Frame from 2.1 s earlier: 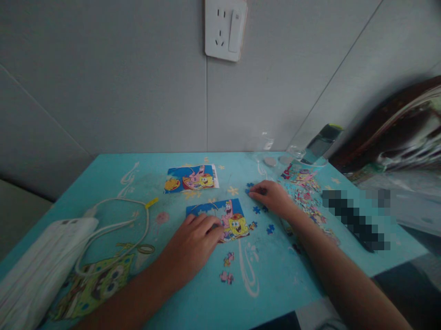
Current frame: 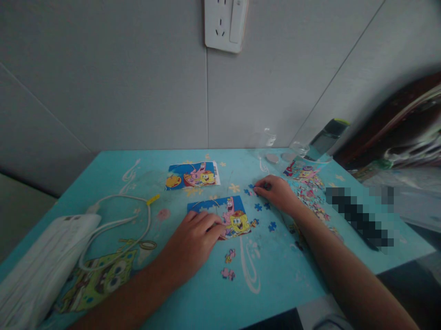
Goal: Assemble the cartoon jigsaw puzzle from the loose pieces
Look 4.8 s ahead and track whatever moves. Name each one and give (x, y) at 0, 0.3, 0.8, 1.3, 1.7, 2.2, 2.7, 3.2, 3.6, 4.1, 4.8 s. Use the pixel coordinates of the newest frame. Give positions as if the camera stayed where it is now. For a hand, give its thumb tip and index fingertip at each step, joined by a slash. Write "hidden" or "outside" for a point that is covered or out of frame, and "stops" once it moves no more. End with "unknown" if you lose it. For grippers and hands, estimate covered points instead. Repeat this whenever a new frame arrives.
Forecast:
blue and pink puzzle piece: (252, 187) (246, 191) (223, 213) (218, 216) (217, 215) (216, 213) (215, 217) (218, 219) (220, 218) (220, 218) (224, 218)
left hand: (222, 234)/(226, 233) (214, 223)/(220, 218) (222, 227)/(220, 214) (220, 226)/(215, 218) (217, 223)/(215, 213) (213, 219)/(217, 207) (218, 225)/(211, 219) (222, 227)/(215, 221) (223, 226)/(215, 221) (222, 226)/(218, 220) (216, 215)/(216, 218)
right hand: (256, 189)/(256, 189) (249, 193)/(248, 190) (227, 219)/(222, 211) (233, 211)/(227, 208) (238, 204)/(233, 203) (238, 204)/(233, 204) (238, 205)/(232, 205) (237, 206)/(231, 208) (237, 207)/(230, 207) (237, 208)/(229, 207) (230, 216)/(224, 216)

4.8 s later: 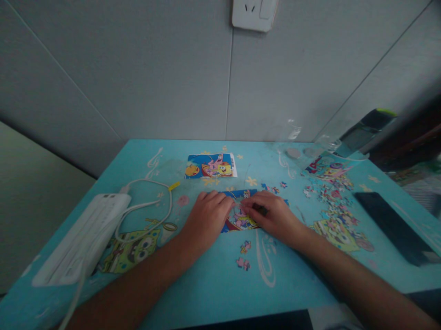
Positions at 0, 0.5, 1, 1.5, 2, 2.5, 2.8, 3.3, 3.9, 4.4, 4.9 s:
blue and pink puzzle piece: (241, 210) (245, 210) (232, 200) (237, 207) (239, 212) hidden hidden hidden hidden hidden hidden
left hand: (233, 206)/(232, 209) (241, 215)/(244, 212) (226, 200)/(235, 197) (233, 208)/(233, 203) (237, 212)/(235, 207) (238, 225)/(237, 226) (238, 225)/(239, 225) (239, 227)/(241, 223) (239, 227)/(238, 227) (243, 240)/(241, 241) (246, 265)/(241, 269)
right hand: (247, 208)/(241, 208) (249, 215)/(244, 213) (254, 209)/(248, 206) (248, 212)/(242, 209) (245, 218)/(237, 212) (257, 195)/(254, 193) (256, 194)/(254, 195) (255, 196)/(254, 195) (255, 196)/(253, 196) (254, 196)/(252, 196) (253, 198)/(251, 199)

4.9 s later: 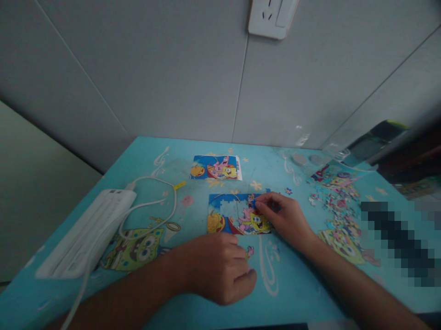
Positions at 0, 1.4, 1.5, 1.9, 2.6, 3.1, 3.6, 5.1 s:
left hand: (249, 272)/(244, 276) (221, 203)/(222, 201) (221, 203)/(223, 200) (219, 203)/(224, 202) (216, 204)/(220, 204) (216, 204)/(219, 205) (217, 204)/(219, 205) (216, 198)/(203, 214)

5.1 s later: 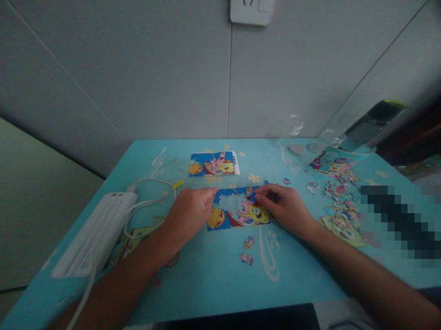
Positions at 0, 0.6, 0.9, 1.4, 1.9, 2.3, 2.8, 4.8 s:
blue and pink puzzle piece: hidden (276, 177) (288, 174) (287, 179) (288, 180) (287, 182) (289, 185) (285, 185)
left hand: (214, 193)/(203, 209) (223, 206)/(212, 220) (232, 230)/(225, 241) unknown
right hand: (257, 196)/(254, 195) (282, 179)/(278, 177) (293, 172)/(290, 172) (289, 176)/(285, 173) (289, 183)/(288, 182) (289, 184)/(289, 181) (292, 186)/(290, 184) (294, 219)/(290, 217)

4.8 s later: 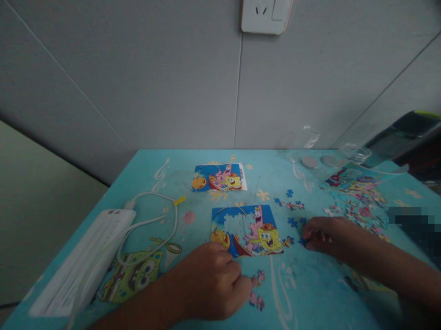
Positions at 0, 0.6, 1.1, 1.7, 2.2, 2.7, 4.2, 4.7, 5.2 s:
blue puzzle piece: (304, 242) (304, 242) (302, 242) (265, 234) (260, 252) (258, 251) hidden hidden hidden
left hand: (249, 281)/(232, 291) (251, 282)/(231, 293) (250, 283)/(232, 293) (244, 265)/(233, 275) (254, 264)/(253, 254) (250, 253)/(248, 253) (255, 214)/(250, 217) (254, 211)/(249, 213) (251, 207)/(246, 209)
right hand: (309, 245)/(305, 243) (311, 245)/(306, 243) (307, 244)/(300, 240) (265, 236)/(262, 229) (263, 256)/(266, 253) (260, 259)/(261, 261) (268, 273)/(263, 279) stops

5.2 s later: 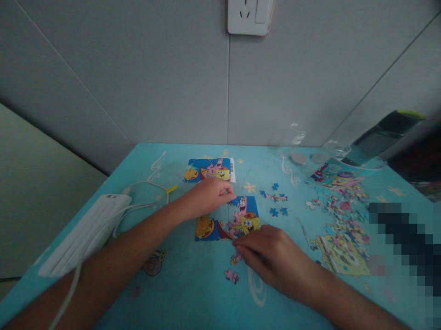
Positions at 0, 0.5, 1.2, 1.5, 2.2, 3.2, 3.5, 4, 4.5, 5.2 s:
blue puzzle piece: (274, 212) (274, 212) (274, 212) (274, 212) hidden (267, 218) (266, 219) (237, 214) (230, 209) (226, 212)
left hand: (236, 196)/(232, 199) (224, 215)/(218, 220) (214, 197)/(210, 203) (213, 198)/(212, 204) (220, 219)/(223, 219) (208, 206)/(209, 203) (210, 205)/(211, 204) (213, 208)/(211, 210) (214, 210)/(212, 212) (221, 215)/(221, 221)
right hand: (242, 251)/(237, 258) (241, 250)/(235, 254) (241, 251)/(235, 252) (249, 230)/(243, 232) (264, 207)/(263, 208) (270, 233)/(267, 232) (270, 225)/(262, 220) (234, 217)/(234, 216) (228, 210)/(229, 212) (226, 218)/(223, 206)

